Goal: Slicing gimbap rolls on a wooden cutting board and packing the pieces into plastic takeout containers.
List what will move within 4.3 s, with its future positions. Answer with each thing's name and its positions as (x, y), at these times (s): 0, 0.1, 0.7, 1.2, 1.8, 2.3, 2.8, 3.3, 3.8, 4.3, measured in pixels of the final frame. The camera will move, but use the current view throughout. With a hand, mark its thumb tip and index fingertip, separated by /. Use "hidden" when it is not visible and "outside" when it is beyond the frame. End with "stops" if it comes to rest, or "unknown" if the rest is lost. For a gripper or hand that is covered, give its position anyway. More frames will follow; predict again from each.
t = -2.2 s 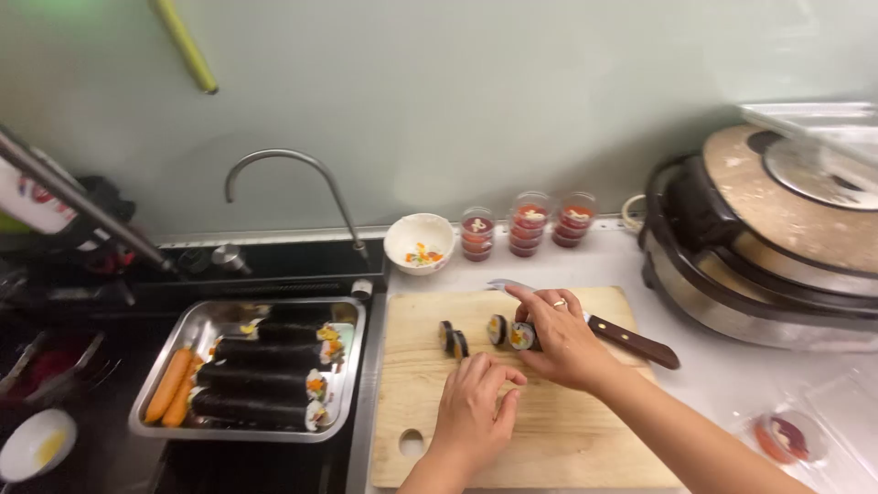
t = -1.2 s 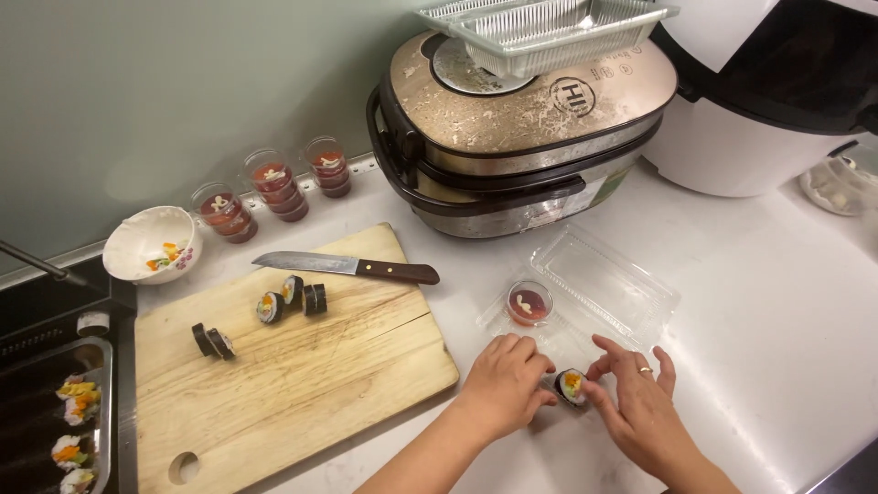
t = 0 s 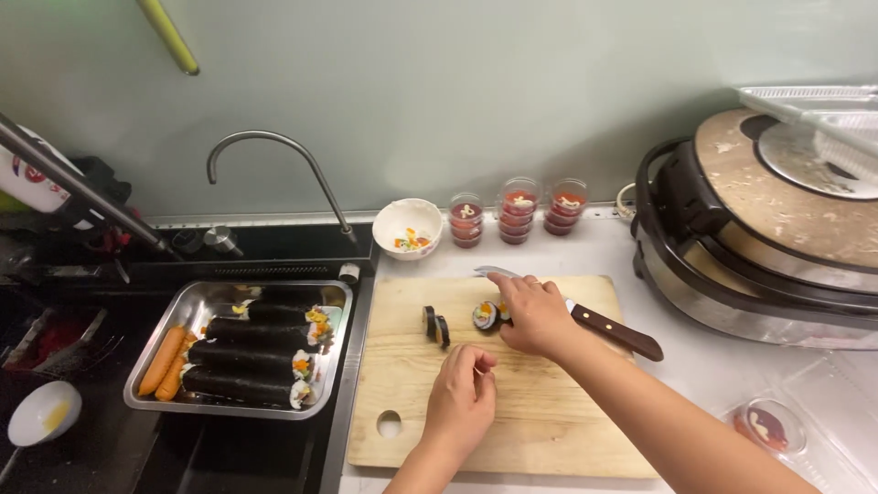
gimbap slice: (503, 310) (503, 311) (746, 377) outside stops
gimbap slice: (486, 316) (486, 316) (486, 316) (486, 316) (486, 316) (480, 318) (568, 299) (785, 491) (766, 493) (768, 490)
left hand: (488, 375)/(486, 365) (488, 372)/(488, 362) (649, 411)/(659, 401) outside/(811, 493) (696, 448)/(714, 422) (479, 368)/(478, 357) (523, 362)/(524, 346) (753, 482)/(754, 453) (754, 484)/(754, 454) (761, 492)/(766, 460)
right hand: (511, 326)/(495, 274) (510, 320)/(493, 269) (727, 393)/(766, 323) outside/(842, 467) (751, 430)/(748, 394) (490, 336)/(463, 289) (566, 314)/(577, 243) outside/(786, 426) outside/(792, 437) outside/(798, 438)

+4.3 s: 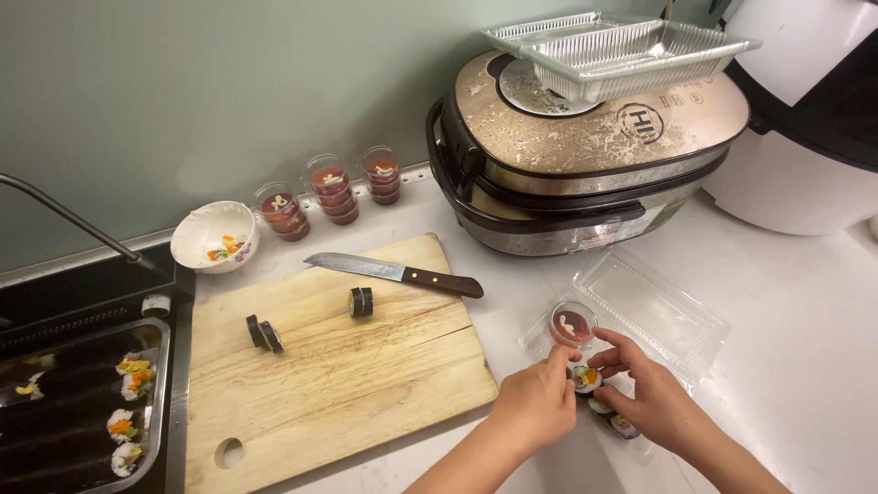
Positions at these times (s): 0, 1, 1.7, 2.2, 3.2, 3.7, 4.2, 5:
gimbap slice: (357, 303) (353, 309) (570, 347) (571, 364) stops
gimbap slice: (368, 302) (368, 302) (368, 302) (368, 302) (368, 302) (368, 302) (378, 323) (537, 337)
left hand: (568, 385)/(570, 357) (330, 367)/(333, 355) (482, 357)/(491, 344) (551, 360)/(555, 339) (554, 361)/(558, 336) (419, 334)/(421, 321) (336, 346)/(334, 332) (501, 334)/(512, 323)
right hand: (598, 395)/(592, 329) (359, 319)/(322, 286) (546, 365)/(589, 303) (564, 380)/(604, 346) (572, 380)/(600, 344) (467, 315)/(466, 299) (377, 333)/(359, 287) (540, 355)/(556, 305)

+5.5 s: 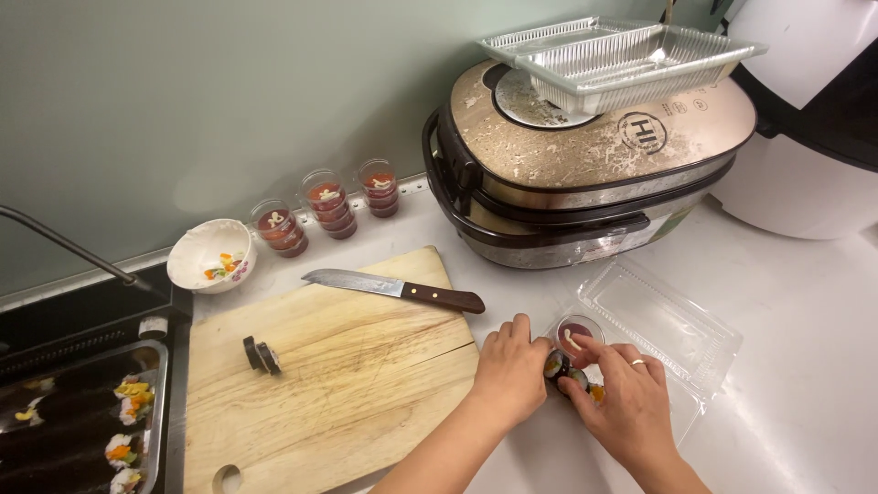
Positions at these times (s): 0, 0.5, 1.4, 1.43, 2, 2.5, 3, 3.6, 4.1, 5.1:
gimbap slice: hidden hidden (621, 442) (621, 445) (806, 489) outside outside outside outside hidden
gimbap slice: hidden hidden (592, 420) (595, 422) (760, 460) outside outside outside outside hidden
gimbap slice: (595, 392) (587, 395) (573, 398) (575, 399) (721, 431) outside outside outside outside hidden
gimbap slice: (578, 380) (578, 380) (552, 383) (553, 385) (687, 409) outside outside outside outside hidden
gimbap slice: (554, 364) (561, 365) (531, 364) (533, 366) (655, 386) outside outside outside outside hidden
clear plastic takeout container: (638, 351) (638, 351) (618, 364) (620, 366) (767, 377) outside outside outside outside hidden
small cup of red sauce: (578, 338) (578, 338) (558, 341) (560, 343) (687, 355) outside outside outside outside hidden
left hand: (534, 370)/(543, 353) (543, 372)/(538, 357) (515, 351)/(521, 326) (516, 352)/(523, 326) (629, 371)/(634, 342) outside outside outside outside (809, 294)/(771, 286)
right hand: (565, 384)/(578, 338) (574, 380)/(578, 344) (691, 377)/(702, 410) (689, 379)/(697, 406) outside outside outside outside outside outside/(857, 73)

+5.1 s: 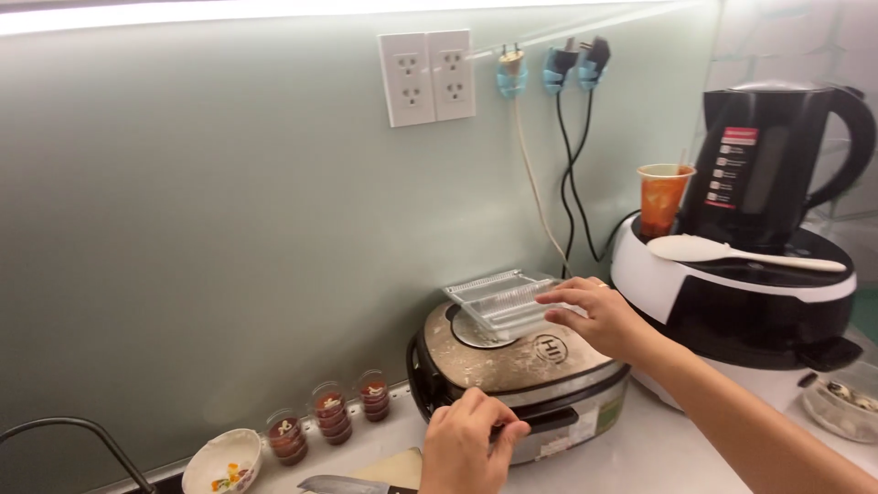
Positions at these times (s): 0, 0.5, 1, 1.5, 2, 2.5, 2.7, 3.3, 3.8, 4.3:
clear plastic takeout container: (514, 299) (480, 292) (481, 288) (469, 235) (651, 462) outside stops
small cup of red sauce: (328, 401) (328, 401) (328, 401) (328, 401) (328, 401) (328, 401) (328, 401) (301, 396) outside outside
left hand: (525, 430)/(509, 427) (494, 327)/(460, 327) (497, 318)/(462, 315) (495, 319)/(472, 315) outside/(487, 478) outside outside outside outside outside
right hand: (548, 319)/(538, 303) (509, 309)/(509, 314) (508, 304)/(509, 306) (501, 237)/(494, 229) outside/(569, 493) outside outside/(382, 492) (310, 384)/(315, 389) outside outside/(507, 479)

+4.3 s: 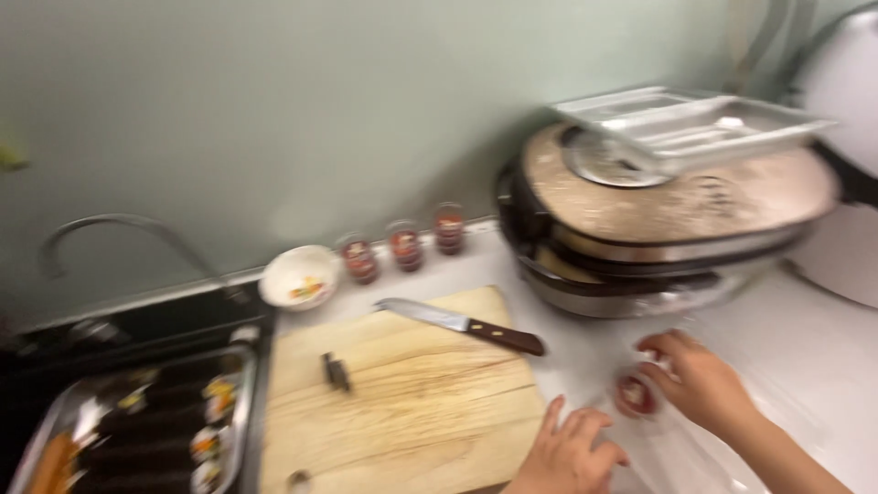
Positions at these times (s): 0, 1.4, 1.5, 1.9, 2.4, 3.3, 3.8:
gimbap slice: (340, 376) (376, 391) (388, 385) (644, 444) outside hidden hidden
left hand: (605, 471)/(610, 460) (366, 417)/(360, 395) (375, 411)/(371, 383) (608, 448)/(622, 423) (663, 488)/(677, 484) (340, 391)/(327, 369) (328, 407)/(315, 382)
right hand: (639, 365)/(643, 348) (385, 406)/(375, 345) (397, 402)/(391, 340) (644, 476)/(690, 412) outside/(719, 458) (399, 386)/(387, 341) (356, 392)/(322, 334)

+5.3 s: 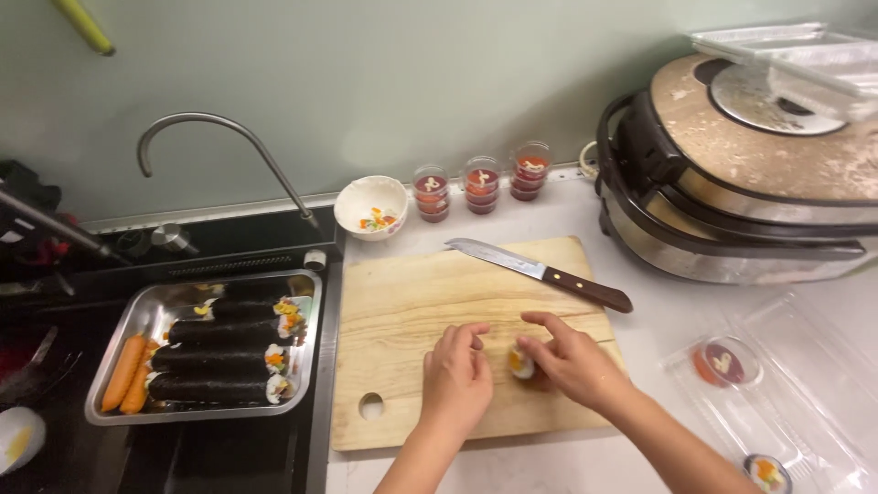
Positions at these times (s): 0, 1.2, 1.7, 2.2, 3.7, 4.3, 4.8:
gimbap slice: (520, 361) (772, 447) (763, 453) hidden hidden hidden hidden
whole gimbap roll: (228, 332) (228, 332) (228, 332) (228, 332) (203, 315) (399, 313) (447, 309)
left hand: (478, 359)/(485, 330) (738, 443)/(776, 403) (737, 436)/(765, 406) (358, 338)/(354, 310) (161, 336)/(164, 306) (352, 331)/(354, 294) (425, 337)/(412, 281)
right hand: (521, 343)/(523, 321) (772, 475)/(807, 421) (773, 466)/(785, 411) (465, 346)/(460, 327) (230, 326)/(215, 297) (448, 325)/(426, 290) (543, 303)/(543, 260)

